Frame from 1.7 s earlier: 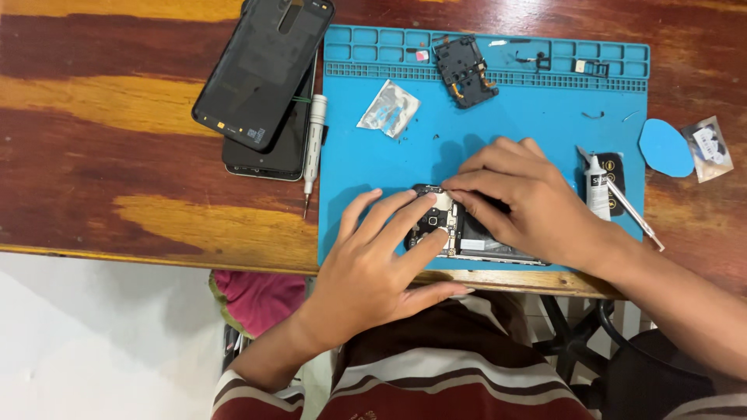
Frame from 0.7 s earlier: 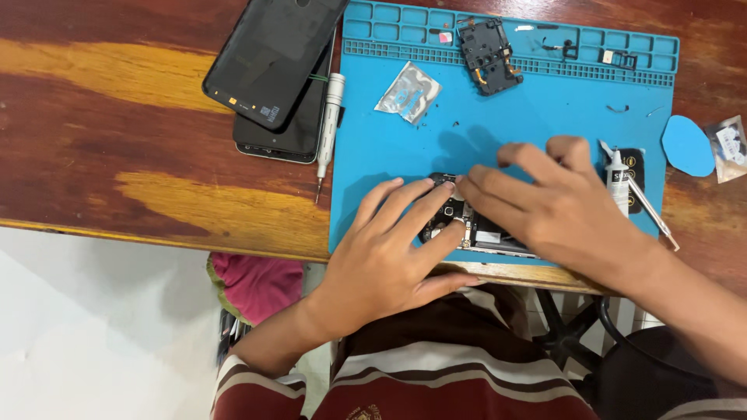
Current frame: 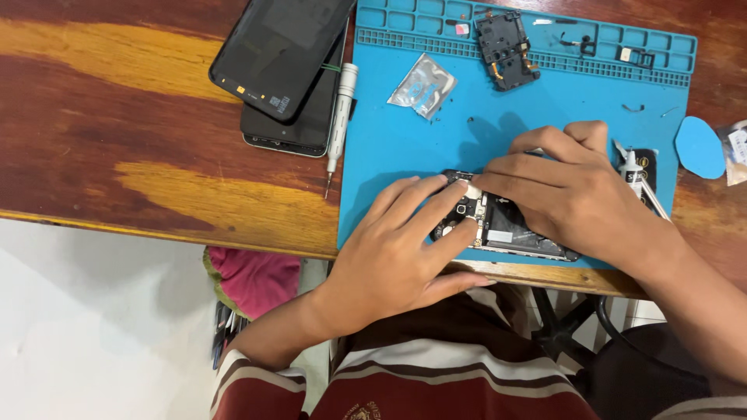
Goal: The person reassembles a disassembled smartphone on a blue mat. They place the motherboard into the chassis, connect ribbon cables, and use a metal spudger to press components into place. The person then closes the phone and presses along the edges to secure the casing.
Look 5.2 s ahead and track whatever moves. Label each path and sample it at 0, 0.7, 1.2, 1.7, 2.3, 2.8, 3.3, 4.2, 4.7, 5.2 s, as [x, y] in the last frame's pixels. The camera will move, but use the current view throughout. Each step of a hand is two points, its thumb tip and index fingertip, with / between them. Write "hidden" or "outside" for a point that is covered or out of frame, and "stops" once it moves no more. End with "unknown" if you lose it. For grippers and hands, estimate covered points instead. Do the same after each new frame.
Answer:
metal spudger: [652, 197] [652, 197] [652, 197] [652, 197] [652, 197] [653, 190] [693, 173] outside [608, 291] [552, 328]
left hand: [484, 283]/[468, 226] [484, 284]/[470, 223] [481, 266]/[473, 220] [469, 275]/[458, 219] [478, 278]/[473, 200] [480, 269]/[458, 205] [481, 270]/[464, 228] [451, 246]/[467, 233] [450, 244]/[462, 231] [452, 247]/[459, 235]
right hand: [518, 201]/[482, 180] [569, 168]/[532, 160] [611, 178]/[612, 156] [540, 153]/[549, 140] outside [654, 208]/[677, 188] [703, 200]/[716, 203] [698, 228]/[692, 223] [539, 258]/[547, 246] [499, 272]/[511, 273]

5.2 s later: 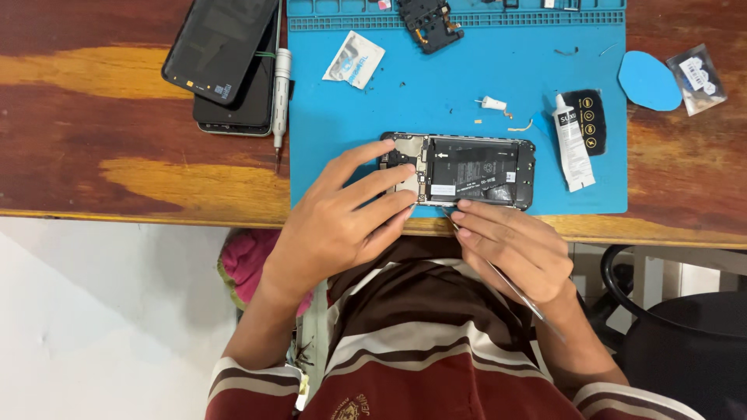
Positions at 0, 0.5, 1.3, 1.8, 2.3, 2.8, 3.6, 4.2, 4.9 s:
left hand: [405, 211]/[407, 198] [406, 214]/[408, 201] [405, 212]/[407, 199] [405, 213]/[408, 200] [407, 213]/[407, 200] [422, 224]/[408, 200] [416, 211]/[415, 193] [428, 212]/[418, 197] [430, 214]/[419, 201]
right hand: [456, 233]/[464, 229] [455, 230]/[465, 233] [453, 222]/[470, 235] [455, 225]/[469, 236] [454, 225]/[466, 234] [457, 229]/[470, 238] [483, 207]/[475, 195] [457, 216]/[462, 200] [458, 214]/[465, 204]

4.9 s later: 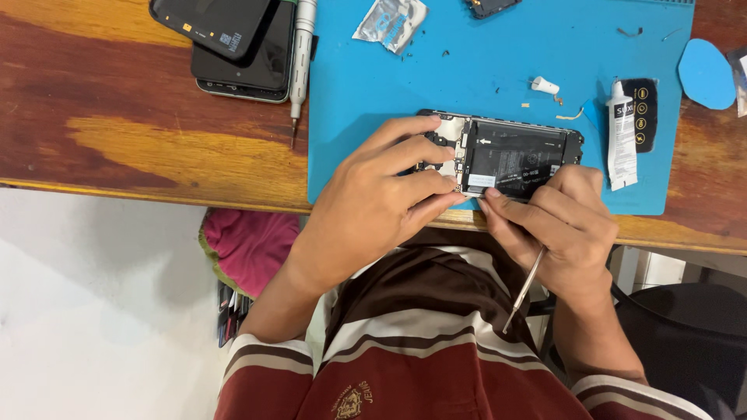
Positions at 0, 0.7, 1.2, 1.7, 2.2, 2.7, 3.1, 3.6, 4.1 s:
metal spudger: [535, 268] [621, 313] [523, 273] [517, 278] [517, 277] [511, 281] stops
left hand: [459, 204]/[448, 189] [455, 225]/[449, 181] [457, 223]/[450, 183] [453, 203]/[450, 179] [446, 205]/[443, 184] [451, 204]/[447, 185] stops
right hand: [480, 204]/[493, 194] [595, 262]/[551, 213] [485, 223]/[497, 216] [479, 219]/[489, 216] [478, 217]/[490, 220] [474, 218]/[486, 219] stops

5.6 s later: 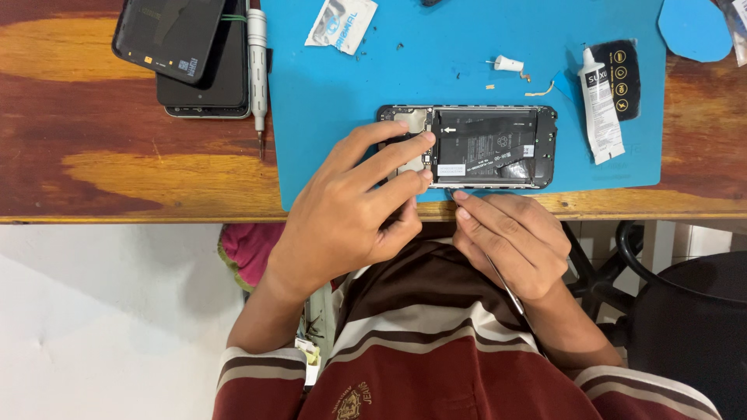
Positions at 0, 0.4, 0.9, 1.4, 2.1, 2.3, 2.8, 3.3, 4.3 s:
opened smartphone chassis: [466, 147] [466, 147] [466, 147] [466, 147] [466, 147] [466, 147] [466, 147] [467, 142] [491, 146]
metal spudger: [498, 273] [499, 272] [498, 271] [499, 271] [497, 273] [507, 282] [620, 61] [573, 57] [573, 57]
left hand: [411, 201]/[423, 181] [412, 202]/[422, 182] [411, 203]/[420, 183] [412, 202]/[422, 182] [412, 202]/[422, 182] [411, 202]/[421, 182] [415, 193]/[421, 169] [407, 159]/[384, 100] [425, 170]/[404, 106]
right hand: [462, 204]/[464, 206] [464, 207]/[467, 207] [463, 206]/[466, 206] [463, 207]/[466, 207] [462, 208]/[467, 208] [459, 220]/[470, 214] [615, 94]/[655, 82] [489, 199]/[502, 98] [547, 170]/[530, 132]

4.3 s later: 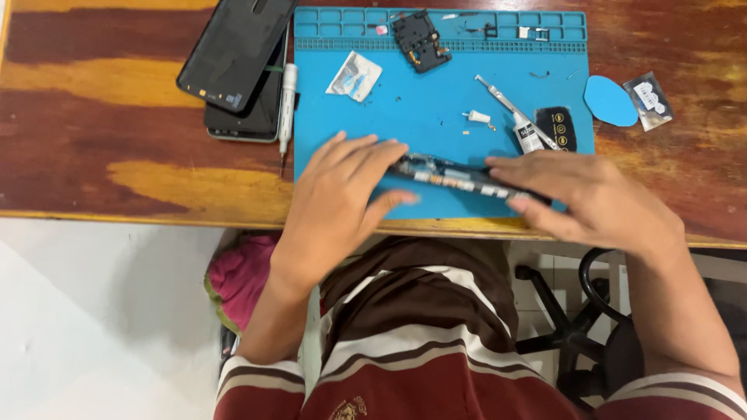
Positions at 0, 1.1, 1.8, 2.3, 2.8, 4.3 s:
opened smartphone chassis: [467, 181] [440, 131] [416, 153] [416, 158] [397, 242] [415, 196]
left hand: [414, 198]/[399, 147] [395, 138]/[446, 109] [381, 135]/[417, 127] [380, 141]/[416, 140] [361, 245]/[355, 232] [379, 185]/[385, 147]
right hand: [511, 203]/[497, 174] [469, 176]/[487, 155] [441, 187]/[450, 169] [441, 191]/[449, 176] [438, 262]/[448, 235] [432, 233]/[446, 206]

